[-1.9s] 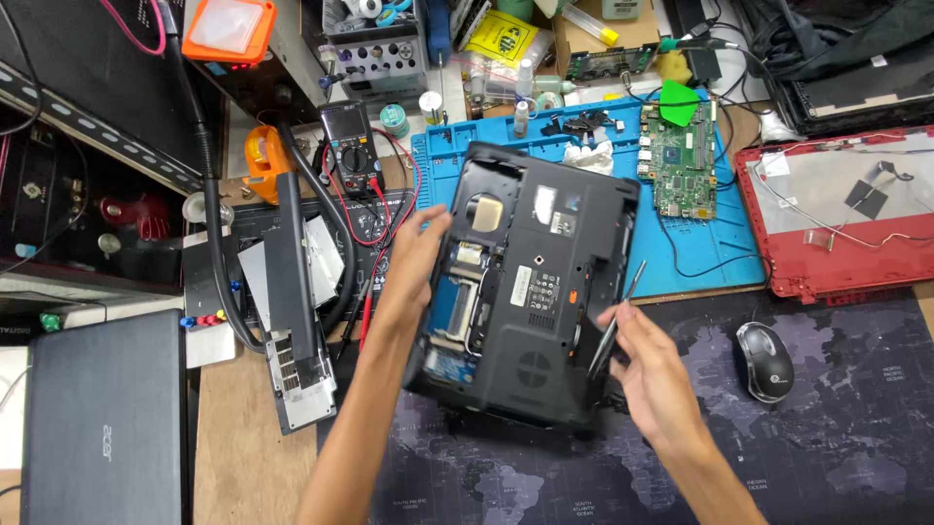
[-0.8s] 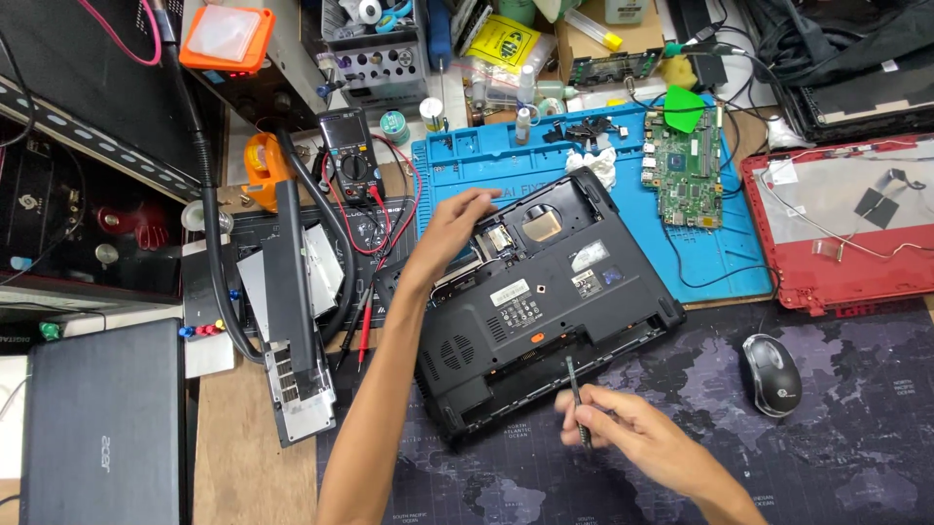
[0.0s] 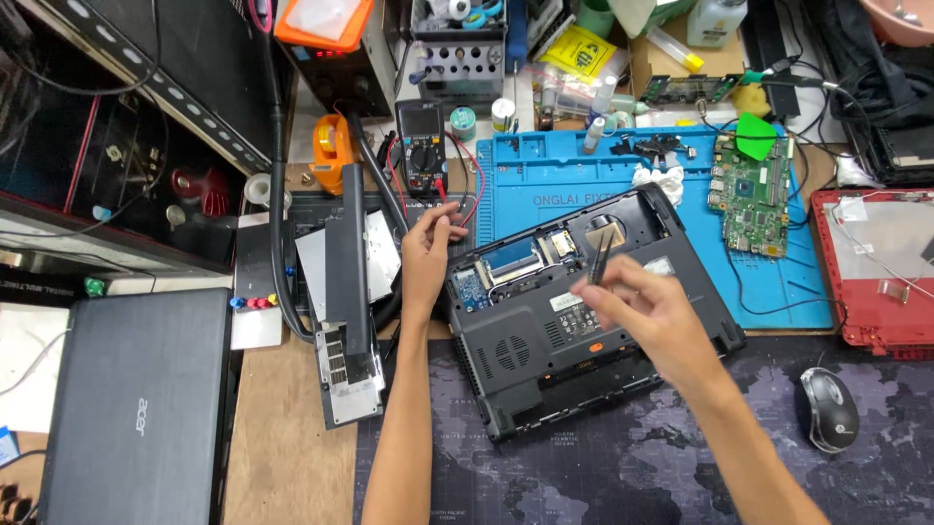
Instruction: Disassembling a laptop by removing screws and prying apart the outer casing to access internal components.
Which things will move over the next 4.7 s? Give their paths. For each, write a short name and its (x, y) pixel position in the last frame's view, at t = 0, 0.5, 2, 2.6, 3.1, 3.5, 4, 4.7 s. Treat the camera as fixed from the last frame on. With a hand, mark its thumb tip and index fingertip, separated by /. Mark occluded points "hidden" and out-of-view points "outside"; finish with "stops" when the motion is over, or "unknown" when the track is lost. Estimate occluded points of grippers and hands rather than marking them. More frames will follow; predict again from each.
metal tweezers: (600, 262) (510, 120) hidden hidden hidden hidden hidden hidden
blue-handled screwdriver: (423, 73) (423, 73) (423, 73) (412, 81) (436, 76) (525, 81) (677, 157) (729, 225)
left hand: (444, 220)/(459, 204) (442, 216)/(458, 207) (438, 213)/(455, 206) (434, 212)/(454, 207) (436, 211)/(456, 208) (440, 211)/(459, 208) (445, 217)/(463, 207) (561, 192)/(563, 185)
right hand: (589, 297)/(580, 291) (509, 103)/(519, 104) (465, 73)/(464, 55) (407, 83)/(409, 69) (427, 75)/(427, 64) (522, 88)/(527, 71) (688, 154)/(709, 149) (755, 226)/(770, 226)

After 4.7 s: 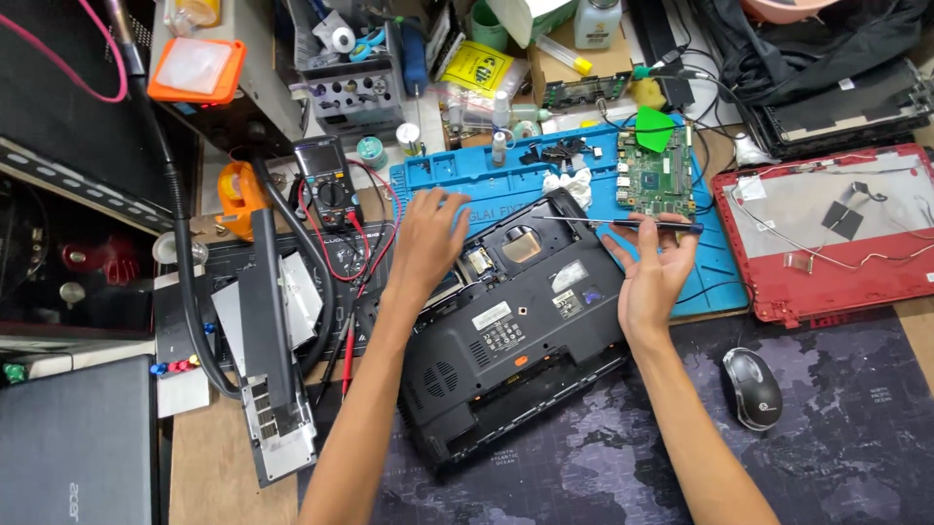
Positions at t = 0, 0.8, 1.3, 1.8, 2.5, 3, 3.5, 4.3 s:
blue-handled screwdriver: (628, 223) (643, 221) (640, 223) (633, 220) (654, 223) (719, 211) (712, 211) (503, 264)
left hand: (467, 211)/(469, 203) (534, 169)/(538, 168) (524, 207)/(514, 204) (532, 211)/(529, 201) (540, 196)/(541, 186) (583, 199)/(593, 184) (548, 205)/(570, 173) (359, 350)/(361, 320)
right hand: (650, 222)/(665, 219) (666, 220)/(676, 220) (671, 221)/(680, 222) (663, 219)/(673, 218) (679, 224)/(687, 227) (754, 217)/(757, 224) (745, 218)/(749, 224) (504, 265)/(546, 245)

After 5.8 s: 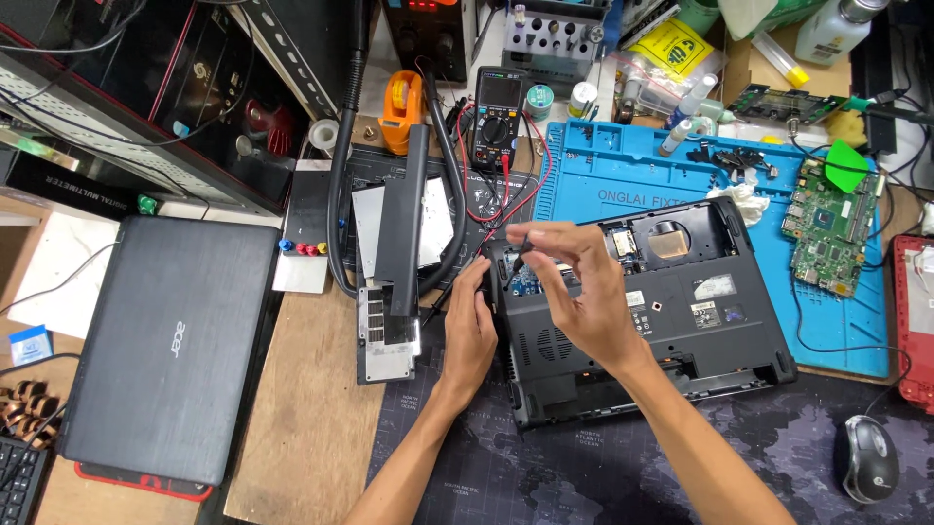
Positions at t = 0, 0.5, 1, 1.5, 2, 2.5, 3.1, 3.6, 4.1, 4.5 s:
blue-handled screwdriver: (522, 248) (529, 252) (518, 257) (516, 256) (526, 263) (512, 263) (522, 264) (501, 268) (622, 238) (762, 237)
left hand: (476, 294)/(488, 261) (479, 295)/(494, 262) (480, 295)/(495, 262) (481, 295)/(494, 262) (488, 293)/(496, 263) (503, 296)/(503, 272) (502, 295)/(508, 271) (503, 298)/(508, 277) (503, 297)/(508, 272) (510, 295)/(517, 277)
right hand: (527, 257)/(532, 241) (527, 259)/(544, 245) (519, 267)/(531, 251) (523, 261)/(525, 253) (519, 278)/(543, 264) (513, 266)/(516, 257) (525, 274)/(532, 260) (504, 286)/(505, 263) (617, 249)/(619, 225) (758, 257)/(747, 294)

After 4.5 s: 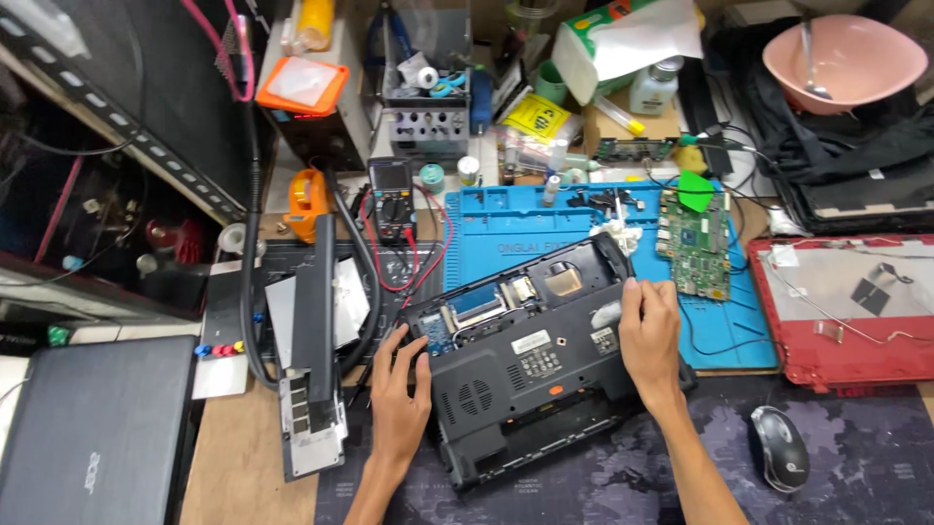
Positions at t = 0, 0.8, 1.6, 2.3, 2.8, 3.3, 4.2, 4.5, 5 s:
blue-handled screwdriver: (629, 265) (652, 257) (664, 254) (663, 254) (637, 273) (551, 299) (549, 307) (554, 307) (704, 273)
left hand: (424, 360)/(429, 341) (586, 243)/(584, 234) (580, 229)/(588, 221) (589, 230)/(587, 230) (546, 237)/(548, 233) (467, 272)/(468, 263) (471, 274)/(476, 276) (486, 282)/(484, 268) (522, 288)/(522, 262)
right hand: (630, 284)/(632, 317) (652, 274)/(637, 302) (667, 268)/(643, 283) (667, 267)/(644, 283) (651, 268)/(634, 276) (572, 316)/(561, 304) (572, 318)/(557, 310) (573, 316)/(560, 310) (707, 283)/(720, 263)

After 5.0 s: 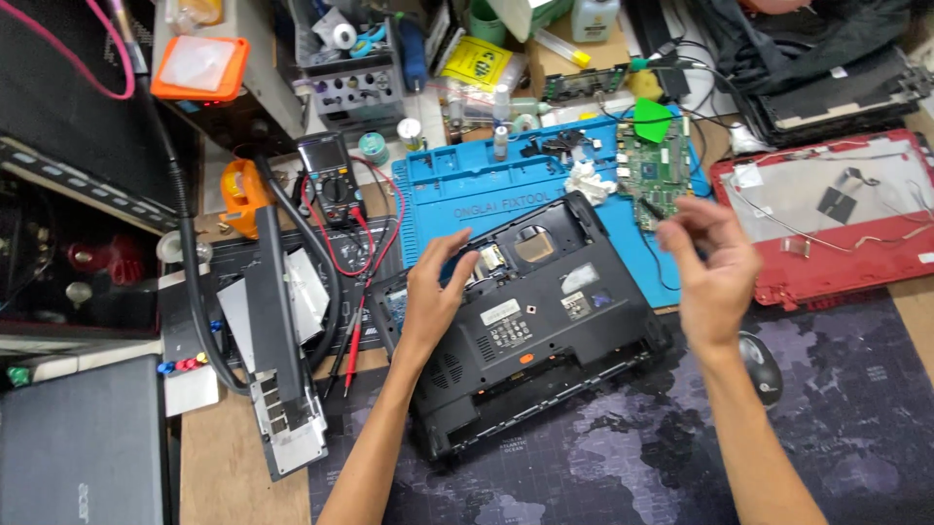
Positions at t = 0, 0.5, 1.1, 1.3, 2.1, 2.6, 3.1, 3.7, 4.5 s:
blue-handled screwdriver: (657, 211) (718, 154) (631, 133) (620, 142) (609, 134) (610, 136) (609, 134) (602, 138) (616, 134)
left hand: (476, 254)/(472, 226) (585, 251)/(588, 214) (590, 251)/(592, 211) (591, 250)/(591, 212) (585, 251)/(590, 211) stops
right hand: (661, 221)/(672, 198) (706, 153)/(777, 134) (627, 128)/(655, 98) (608, 140)/(651, 108) (617, 109)/(628, 92) (597, 118)/(635, 102) (615, 112)/(627, 99) (600, 121)/(623, 106) (622, 111)/(641, 95)

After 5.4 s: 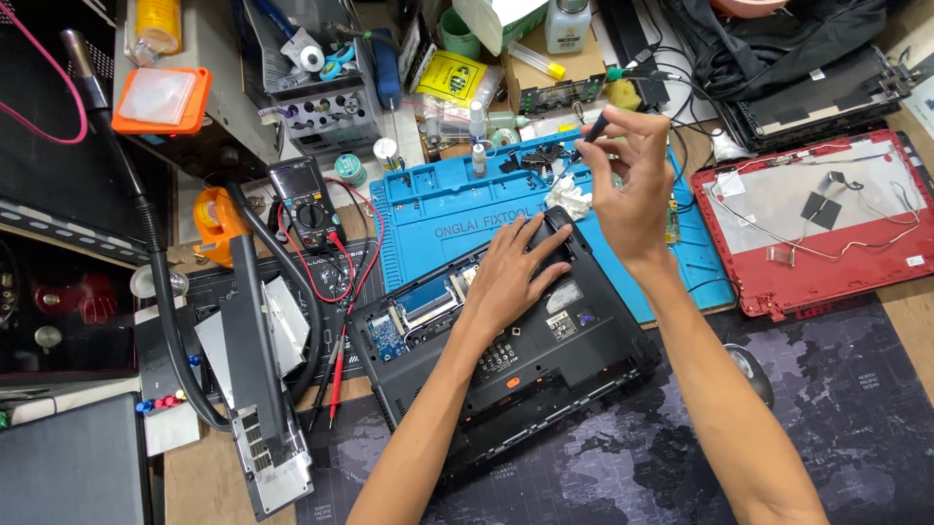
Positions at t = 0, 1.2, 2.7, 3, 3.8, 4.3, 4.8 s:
blue-handled screwdriver: (587, 143) (614, 153) (632, 245) (627, 247) (577, 263) (486, 286) (483, 289)
left hand: (569, 267)/(570, 227) (548, 246)/(542, 232) (538, 251)/(539, 250) (481, 276)/(477, 282) (381, 320)/(386, 314) (397, 327)/(399, 317) (399, 329)/(401, 318)
right hand: (589, 142)/(609, 109) (608, 152)/(645, 130) (664, 237)/(710, 240) (661, 240)/(711, 240) (600, 251)/(648, 246) (511, 273)/(555, 258) (508, 277)/(550, 259)

